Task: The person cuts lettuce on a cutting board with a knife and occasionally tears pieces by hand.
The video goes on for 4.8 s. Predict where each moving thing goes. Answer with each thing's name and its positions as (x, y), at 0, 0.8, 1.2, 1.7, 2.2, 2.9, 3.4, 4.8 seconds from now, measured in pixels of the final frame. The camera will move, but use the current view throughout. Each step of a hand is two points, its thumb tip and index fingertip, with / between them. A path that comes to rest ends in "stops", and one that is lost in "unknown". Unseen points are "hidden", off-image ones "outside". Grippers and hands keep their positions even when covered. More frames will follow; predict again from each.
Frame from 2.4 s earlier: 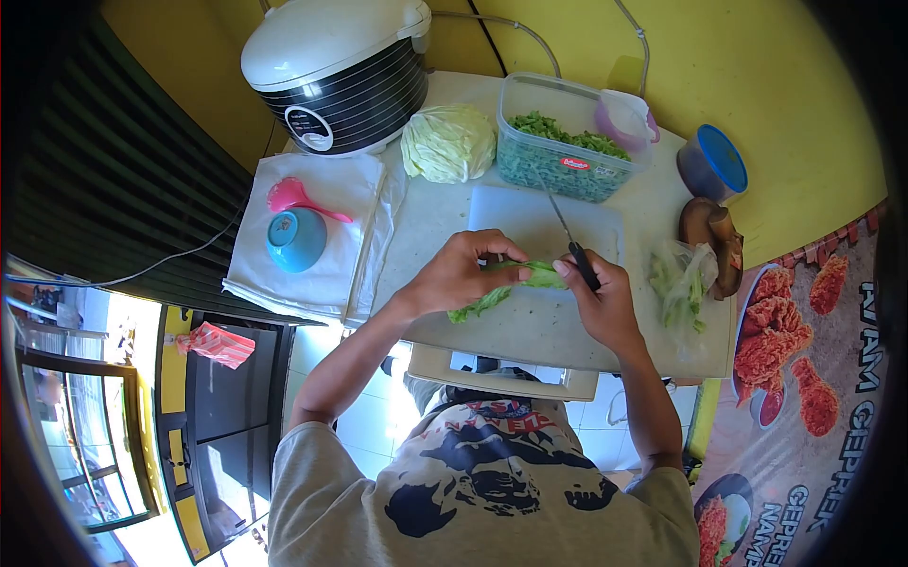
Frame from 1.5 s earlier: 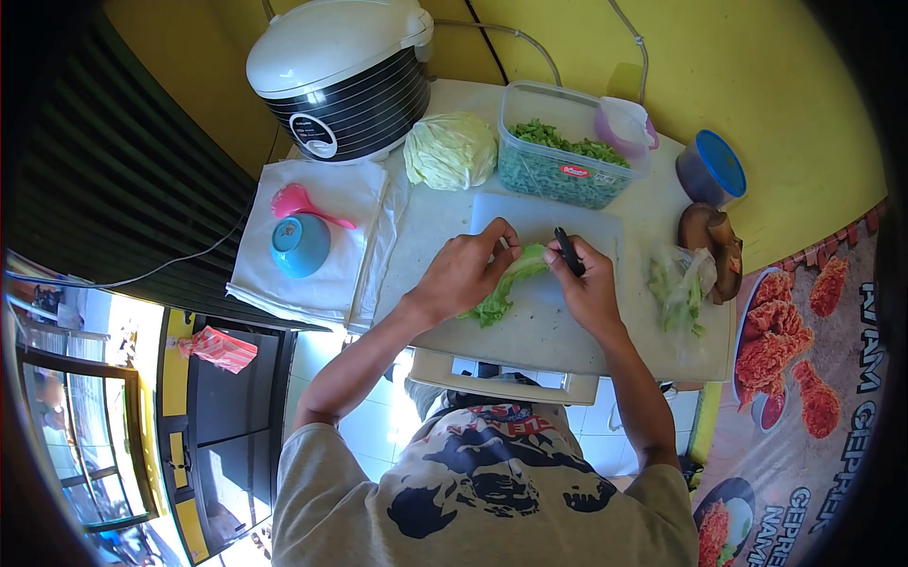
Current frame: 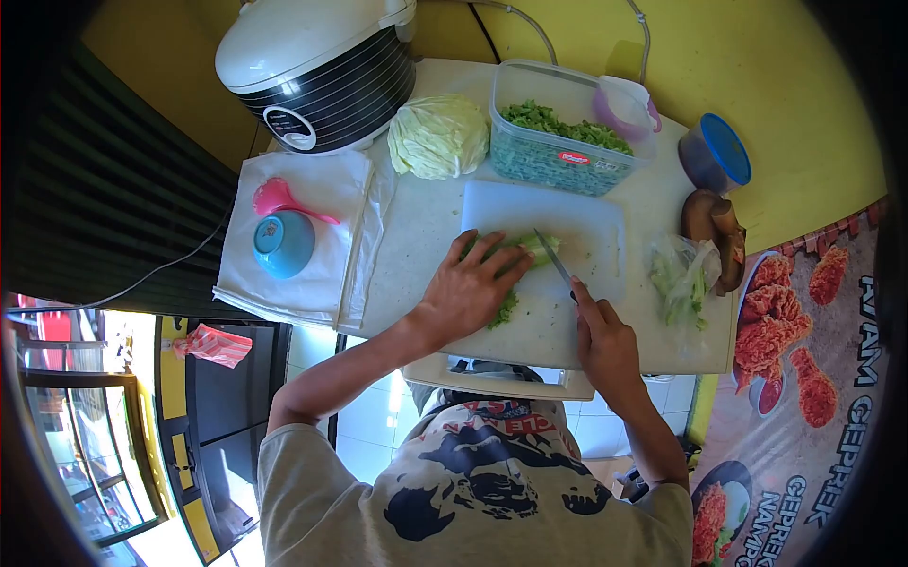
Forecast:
black-handled kitchen knife: (562, 269) (555, 276) (551, 270) (552, 265) (568, 288) (538, 235) (703, 249) (553, 285)
right hand: (581, 320)/(576, 278) (571, 340)/(568, 290) (570, 333)/(564, 283) (575, 322)/(564, 277) (588, 335)/(585, 291) (553, 259)/(555, 240) (689, 280)/(694, 272) (568, 334)/(564, 291)

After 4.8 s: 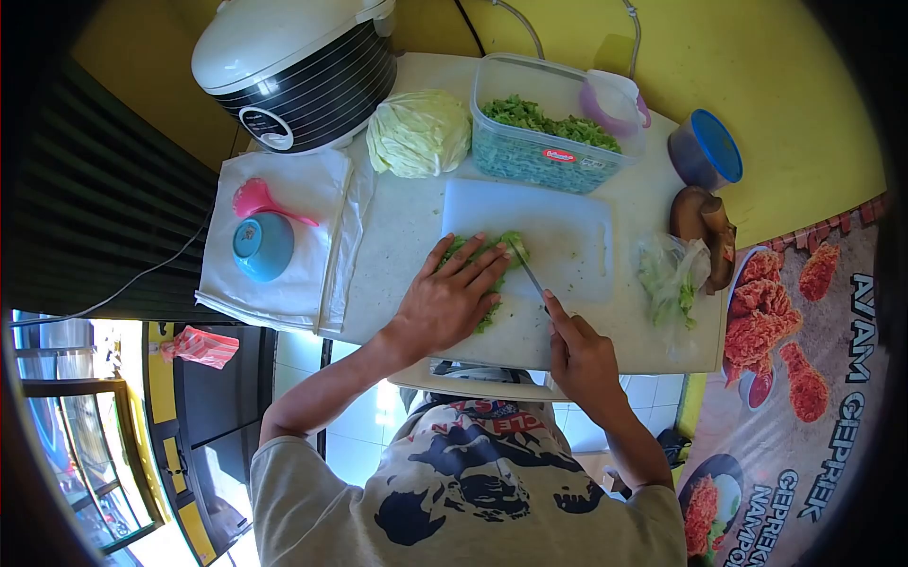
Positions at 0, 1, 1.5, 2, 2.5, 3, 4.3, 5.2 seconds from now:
black-handled kitchen knife: (538, 286) (531, 272) (550, 277) (527, 279) (528, 291) (506, 255) (513, 289) (512, 289)
left hand: (491, 299)/(505, 256) (490, 296)/(504, 257) (492, 298)/(504, 258) (488, 308)/(497, 269) (491, 304)/(498, 268) (489, 298)/(496, 262) (481, 303)/(485, 270) (477, 299)/(486, 272)
right hand: (553, 335)/(548, 292) (552, 322)/(541, 278) (568, 323)/(559, 283) (549, 324)/(539, 284) (547, 344)/(538, 300) (529, 307)/(519, 261) (534, 340)/(526, 298) (535, 344)/(523, 299)

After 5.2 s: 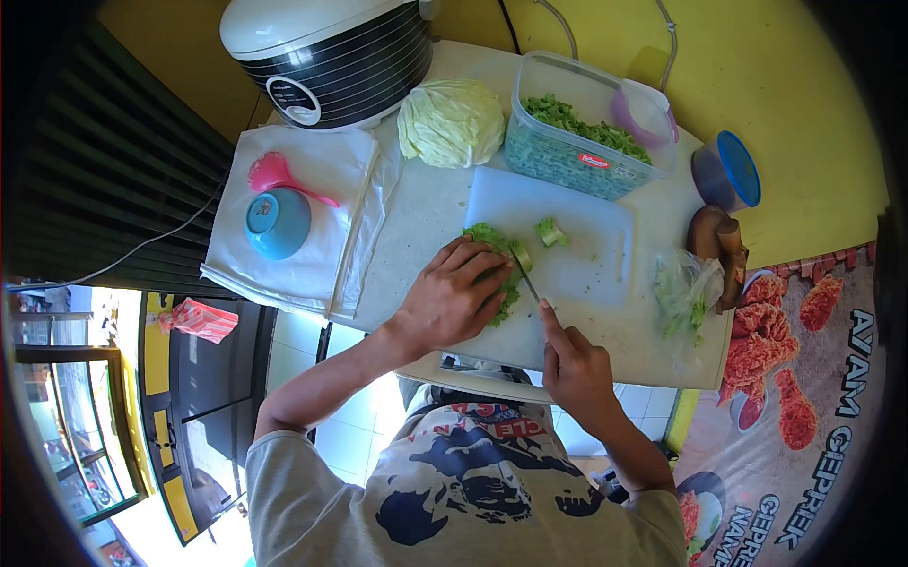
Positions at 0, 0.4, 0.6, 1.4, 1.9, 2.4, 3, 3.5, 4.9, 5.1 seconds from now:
black-handled kitchen knife: (532, 289) (539, 291) (542, 274) (569, 267) (572, 226) (518, 202) (579, 209) (551, 215) (536, 264) (530, 262)
green lettuce leaf: (498, 265) (500, 265) (498, 267) (495, 287) (511, 282) (494, 279) (521, 245) (512, 240) stops
left hand: (498, 297)/(509, 271) (499, 296)/(510, 271) (499, 296)/(510, 271) (493, 262)/(493, 234) (509, 262)/(494, 238) (488, 259)/(484, 232) (506, 238)/(507, 218) (486, 239)/(480, 196) (494, 291)/(508, 254) (496, 291)/(504, 245)
right hand: (550, 347)/(543, 301) (559, 344)/(553, 301) (557, 327)/(555, 284) (571, 302)/(581, 270) (543, 261)/(552, 234) (539, 228)/(540, 209) (540, 246)/(556, 239) (550, 257)/(560, 215) (557, 326)/(550, 275) (549, 327)/(544, 276)

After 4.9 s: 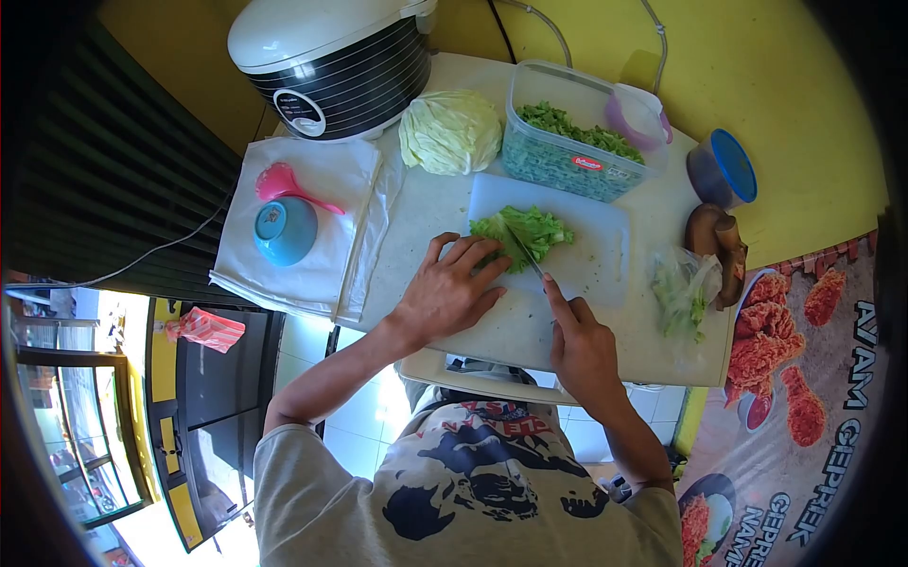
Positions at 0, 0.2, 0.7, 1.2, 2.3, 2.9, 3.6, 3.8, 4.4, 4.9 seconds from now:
black-handled kitchen knife: (535, 265) (529, 263) (524, 258) (517, 247) (551, 235) (567, 229) (580, 223) (582, 226) (572, 224) (551, 202)
green lettuce leaf: (514, 238) (513, 237) (512, 237) (510, 238) (492, 250) (529, 264) (527, 264) (523, 269) (516, 280) (501, 254)
cut lettuce leaf half: hidden hidden hidden hidden (551, 232) (589, 240) stops
left hand: (495, 293)/(507, 256) (497, 292)/(503, 248) (497, 291)/(503, 247) (498, 292)/(504, 248) (486, 244)/(482, 222) (534, 264)/(538, 251) (523, 243)/(525, 249) (523, 243)/(518, 244) (526, 280)/(524, 232) (506, 235)/(515, 196)
right hand: (557, 325)/(548, 275) (549, 326)/(542, 276) (544, 321)/(535, 269) (541, 307)/(530, 256) (559, 254)/(560, 244) (543, 273)/(548, 252) (536, 272)/(538, 264) (536, 277)/(536, 269) (541, 268)/(541, 262) (525, 248)/(529, 243)

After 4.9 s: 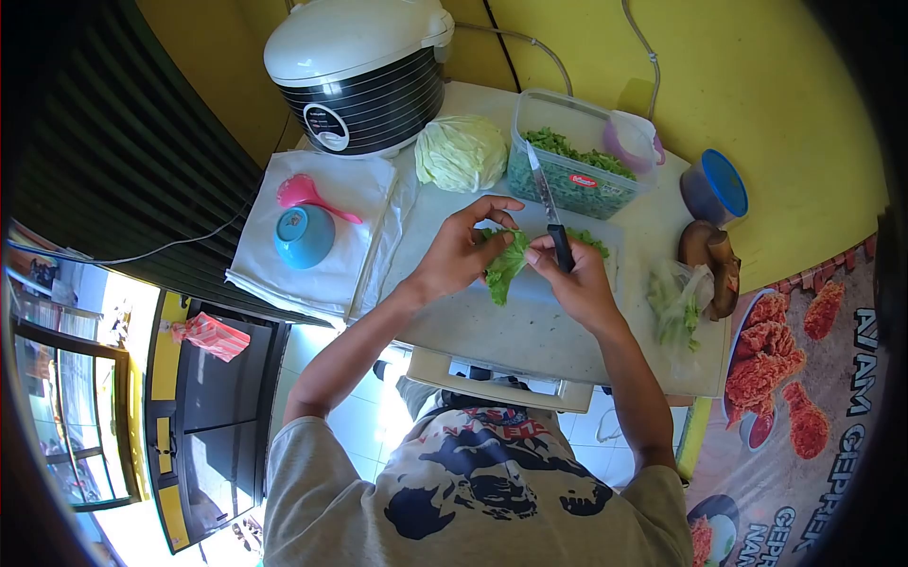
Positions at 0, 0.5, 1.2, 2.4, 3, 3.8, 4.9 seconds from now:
black-handled kitchen knife: (550, 214) (552, 214) (535, 217) (550, 272) (540, 282) (543, 281) (541, 261)
left hand: (510, 243)/(518, 209) (518, 227)/(525, 207) (504, 229)/(513, 208) (513, 298)/(518, 254) (514, 298)/(518, 256) (513, 296)/(517, 256) (506, 301)/(506, 252)
right hand: (527, 256)/(530, 252) (529, 241)/(532, 235) (513, 252)/(521, 253) (566, 313)/(563, 269) (560, 336)/(553, 290) (565, 333)/(555, 288) (560, 309)/(553, 265)

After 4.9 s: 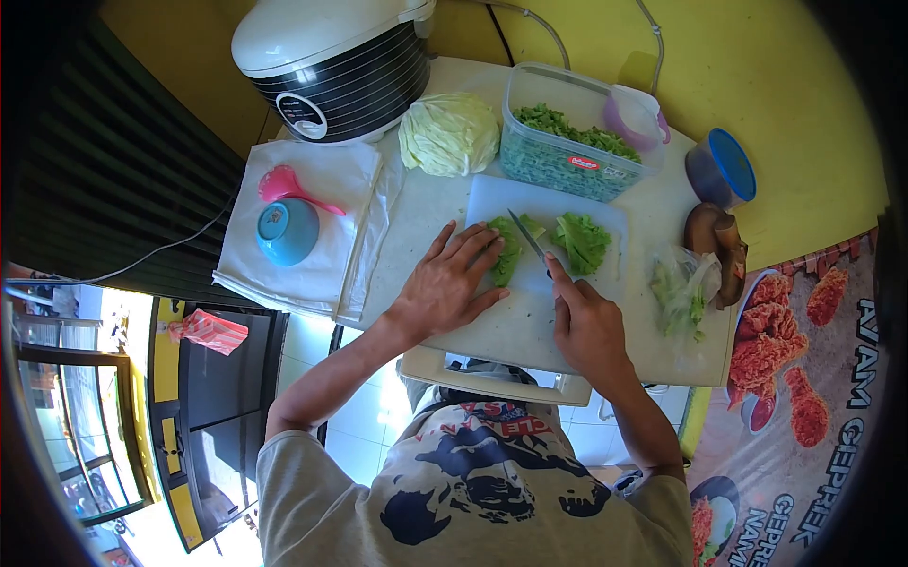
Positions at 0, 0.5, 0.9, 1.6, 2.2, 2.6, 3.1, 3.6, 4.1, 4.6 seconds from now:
black-handled kitchen knife: (538, 249) (540, 242) (526, 268) (507, 241) (526, 281) (512, 251) (545, 261) (517, 266) (513, 274) (515, 274)
left hand: (501, 293)/(500, 241) (499, 296)/(499, 241) (499, 302)/(501, 246) (501, 304)/(502, 247) (502, 300)/(502, 247) (500, 300)/(501, 248) (486, 265)/(492, 229) (479, 280)/(486, 255) stops
right hand: (559, 301)/(551, 255) (556, 296)/(549, 247) (544, 322)/(539, 274) (524, 307)/(519, 247) (543, 341)/(539, 291) (528, 310)/(525, 259) (555, 315)/(557, 266) (533, 324)/(531, 273) (528, 334)/(525, 281) (536, 338)/(527, 285)

